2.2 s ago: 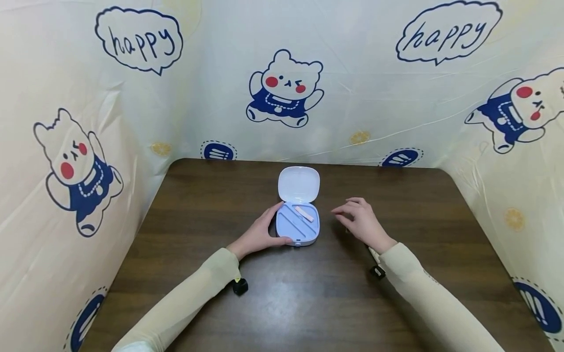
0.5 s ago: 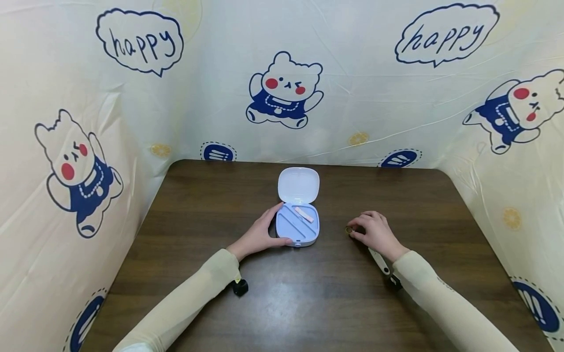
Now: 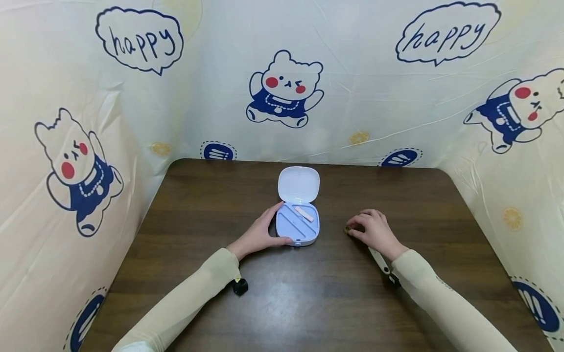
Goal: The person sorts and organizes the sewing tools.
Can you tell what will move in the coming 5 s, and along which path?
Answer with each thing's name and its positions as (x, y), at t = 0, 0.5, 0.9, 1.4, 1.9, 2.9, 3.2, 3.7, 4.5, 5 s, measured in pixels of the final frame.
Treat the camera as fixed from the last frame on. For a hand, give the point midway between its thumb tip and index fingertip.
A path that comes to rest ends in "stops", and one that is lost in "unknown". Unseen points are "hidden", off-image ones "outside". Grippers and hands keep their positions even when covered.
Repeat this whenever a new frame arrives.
small metal thimble: (347, 230) (343, 229) (337, 223) (328, 217) (322, 213) (311, 210) stops
right hand: (341, 230) (338, 228) (330, 225) (321, 219) (313, 214) (302, 211) (301, 211) (300, 210) (306, 209) (322, 211)

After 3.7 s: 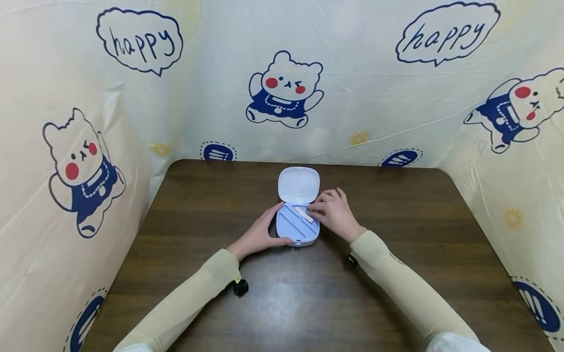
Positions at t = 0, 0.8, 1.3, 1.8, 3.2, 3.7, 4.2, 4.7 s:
small white button: hidden hidden hidden (352, 229) (352, 229) (352, 228) (350, 226) (338, 227)
right hand: (301, 212) (307, 211) (323, 213) (340, 218) (346, 229) (347, 227) (345, 225) (332, 226)

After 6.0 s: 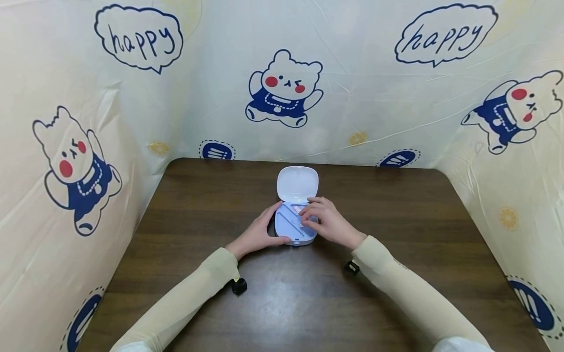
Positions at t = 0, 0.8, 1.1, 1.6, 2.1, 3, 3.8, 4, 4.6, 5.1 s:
small white button: (301, 218) (289, 229) stops
right hand: (294, 225) (282, 231) (281, 231) (280, 231) (284, 230) (313, 227) (344, 239) (349, 241) (364, 245) (371, 252)

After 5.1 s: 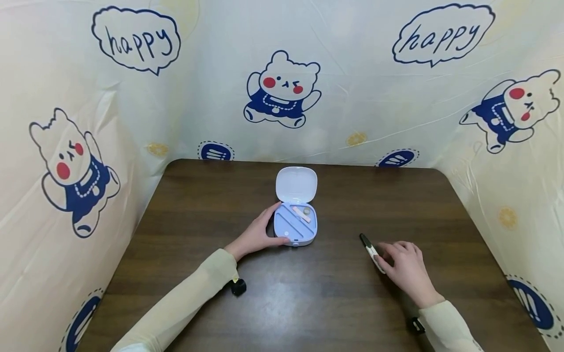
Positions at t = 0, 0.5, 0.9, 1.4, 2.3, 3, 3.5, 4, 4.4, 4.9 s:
white thread snips with black cap: (372, 252) (372, 252) (370, 250) (366, 246) (350, 237) (334, 231) (322, 228) (315, 225) (309, 223) (302, 222)
right hand: (370, 252) (367, 260) (368, 260) (366, 256) (352, 245) (333, 240) (322, 237) (314, 234) (308, 232) (300, 230)

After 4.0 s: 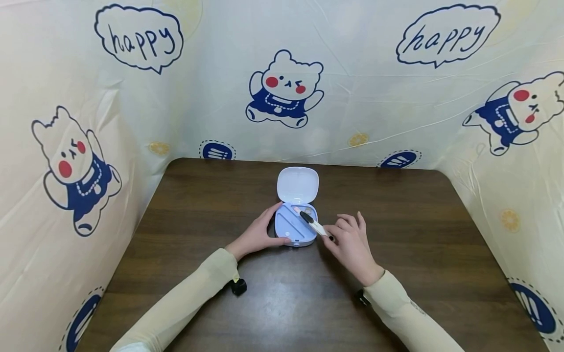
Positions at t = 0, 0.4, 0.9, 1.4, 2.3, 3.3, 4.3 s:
white thread snips with black cap: (316, 226) (310, 224) (304, 223) (297, 219) stops
right hand: (315, 234) (309, 233) (302, 230) (295, 227) stops

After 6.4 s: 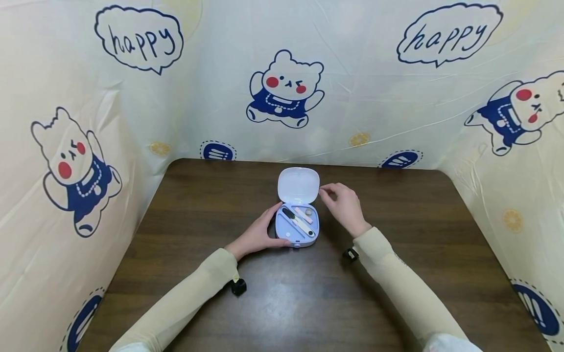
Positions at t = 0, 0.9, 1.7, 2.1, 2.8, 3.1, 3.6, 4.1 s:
lavender sewing box with hinged lid: (298, 208) (297, 208) (298, 209) (298, 209) (298, 211) (298, 213) (298, 217) (298, 220)
right hand: (312, 191) (303, 170) (304, 173) (303, 177) (304, 190) (303, 196) (303, 207) (302, 218)

